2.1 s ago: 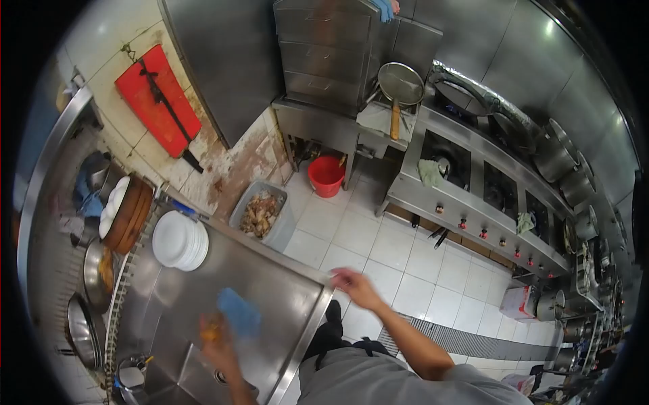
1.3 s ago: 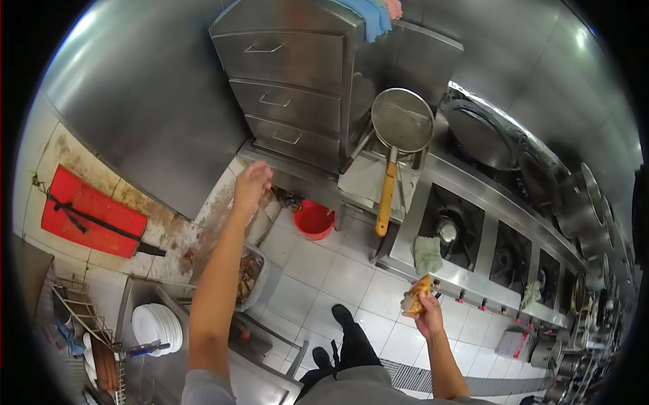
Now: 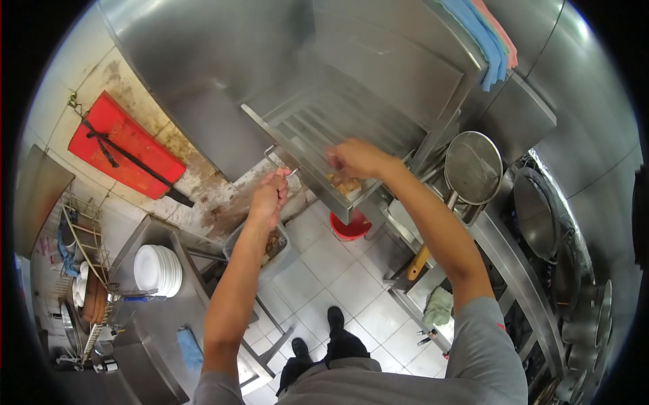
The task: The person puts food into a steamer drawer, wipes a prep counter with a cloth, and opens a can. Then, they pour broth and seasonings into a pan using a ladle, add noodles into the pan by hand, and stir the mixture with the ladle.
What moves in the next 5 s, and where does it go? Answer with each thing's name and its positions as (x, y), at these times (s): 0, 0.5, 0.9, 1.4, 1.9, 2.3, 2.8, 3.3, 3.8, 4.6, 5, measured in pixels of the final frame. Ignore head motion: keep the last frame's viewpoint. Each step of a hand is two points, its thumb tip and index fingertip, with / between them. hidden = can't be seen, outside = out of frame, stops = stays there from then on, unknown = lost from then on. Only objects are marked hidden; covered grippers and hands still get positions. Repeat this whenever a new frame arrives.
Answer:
golden-brown food piece: (345, 182) (374, 153) hidden hidden hidden hidden hidden hidden hidden hidden hidden
steel steamer drawer: (302, 165) (334, 138) (369, 108) (339, 114) stops
left hand: (281, 170)/(288, 173) (315, 141)/(321, 144) (367, 112)/(372, 113) (283, 318)/(282, 298) outside outside outside outside outside unknown
right hand: (338, 179)/(337, 164) (410, 277)/(413, 267) (397, 324)/(400, 316) (309, 315)/(304, 302) (85, 356)/(79, 347) (78, 299)/(68, 286) outside outside unknown

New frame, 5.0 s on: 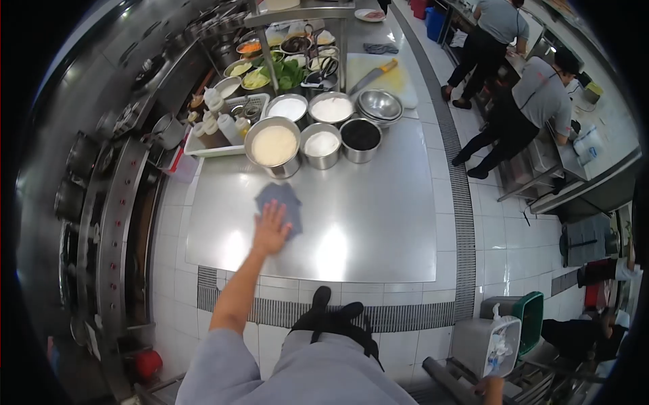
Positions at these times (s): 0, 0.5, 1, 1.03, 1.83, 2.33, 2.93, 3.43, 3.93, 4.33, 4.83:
gray wiping cloth: (278, 211) (246, 246) (361, 251) (365, 250) (396, 207) hidden hidden hidden hidden hidden hidden
left hand: (289, 226)/(282, 205) (262, 263)/(249, 242) (357, 250)/(361, 229) (344, 250)/(347, 229) (244, 333)/(230, 319) outside unknown
right hand: (483, 368)/(501, 358) outside (361, 257)/(373, 242) (359, 251)/(371, 236) (387, 206)/(392, 194) (241, 335)/(225, 327) (176, 347)/(165, 346) outside outside outside unknown

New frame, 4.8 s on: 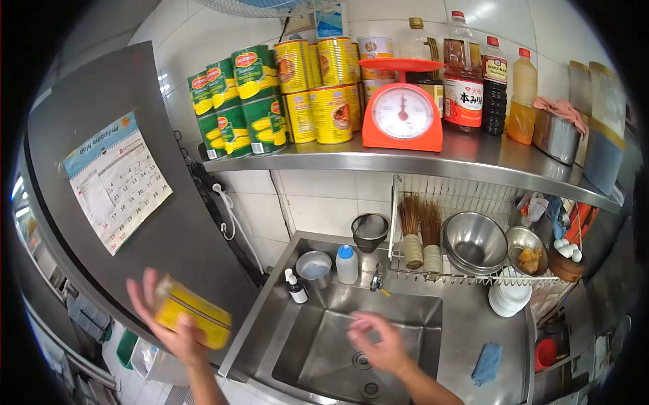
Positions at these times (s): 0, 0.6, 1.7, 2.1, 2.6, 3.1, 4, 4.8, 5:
yellow food can: (192, 315) (251, 404) hidden hidden hidden hidden hidden hidden hidden
left hand: (184, 315)/(136, 281) outside/(210, 390) unknown
right hand: (352, 340)/(356, 315) outside/(260, 384) unknown

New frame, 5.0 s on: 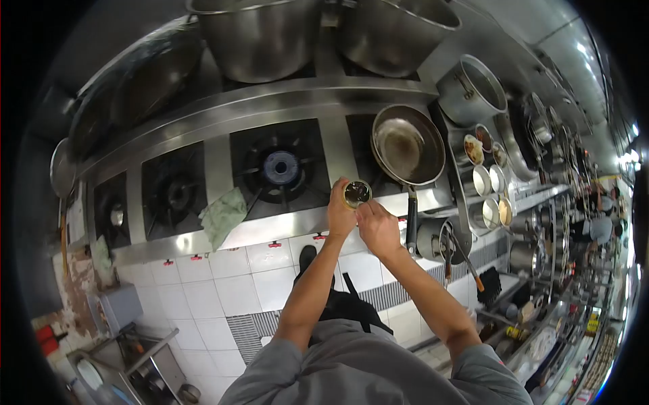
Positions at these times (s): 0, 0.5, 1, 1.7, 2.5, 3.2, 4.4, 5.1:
yellow food can: (356, 194) (234, 270) (126, 371) (84, 368) (65, 351) (62, 343) stops
gold pull-tab can lid: (360, 204) (220, 311) (124, 396) (81, 378) (60, 352) (58, 342) stops
left hand: (359, 200)/(346, 183) (249, 272)/(212, 267) (132, 369)/(117, 371) (83, 362)/(83, 372) (63, 344)/(64, 355) (62, 339)/(61, 346) (69, 340)/(63, 341) (69, 345)/(62, 345)
right hand: (358, 217)/(362, 216) (224, 316)/(232, 312) (123, 395)/(123, 393) (84, 378)/(82, 375) (61, 351)/(60, 349) (56, 337)/(56, 337) stops

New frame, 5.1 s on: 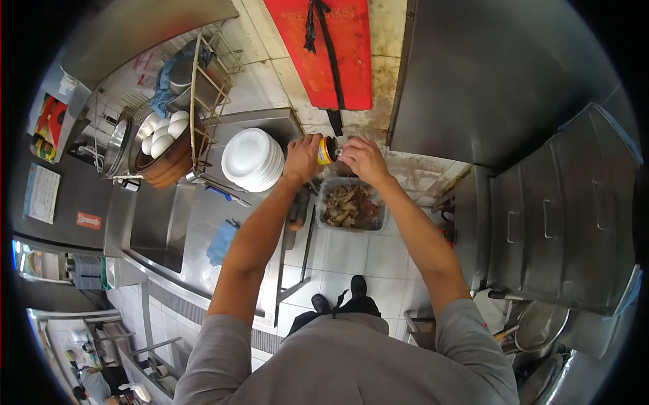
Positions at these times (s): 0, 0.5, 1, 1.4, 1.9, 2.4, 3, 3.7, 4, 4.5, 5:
yellow food can: (324, 151) (329, 152) (326, 161) (276, 242) (176, 403) outside outside outside outside outside hidden
gold pull-tab can lid: (335, 151) (339, 154) (358, 149) hidden hidden hidden hidden hidden hidden hidden hidden
left hand: (319, 164)/(320, 137) (323, 165)/(325, 140) (349, 171)/(322, 154) (319, 236)/(289, 214) (202, 370)/(182, 364) outside outside outside outside outside outside
right hand: (343, 159)/(344, 156) (346, 161)/(347, 158) (363, 151)/(368, 147) (366, 184)/(368, 180) (224, 369)/(206, 354) outside outside outside outside outside outside

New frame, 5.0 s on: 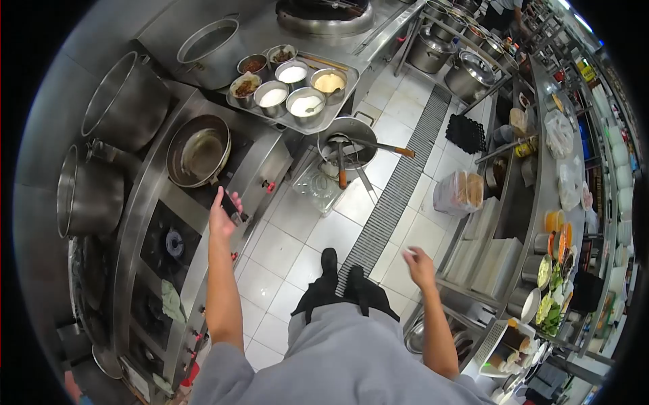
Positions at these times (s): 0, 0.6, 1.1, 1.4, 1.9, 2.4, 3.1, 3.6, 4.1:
black-handled frying pan: (199, 151) (193, 169) (172, 191) (151, 209) (116, 232) (103, 235) (94, 243) (107, 243) (97, 240)
wooden-handled steel ladle: (377, 146) (370, 148) (396, 165) (357, 125) (69, 180) (60, 198) (81, 239) (113, 234) (64, 194)
left hand: (221, 190)/(231, 193) (234, 216)/(231, 224) (219, 244)/(218, 254) (192, 266)/(193, 275) (149, 285)/(150, 293) (131, 286)/(135, 293) (120, 294)/(122, 303) (134, 296)/(136, 302) (123, 294)/(125, 300)
right hand: (406, 253)/(412, 250) (386, 164)/(394, 160) (411, 198)/(418, 190) (367, 198)/(374, 192) (72, 195)/(70, 181) (48, 199)/(49, 200) (68, 232)/(73, 243) (127, 258)/(119, 231) (58, 210)/(63, 203)

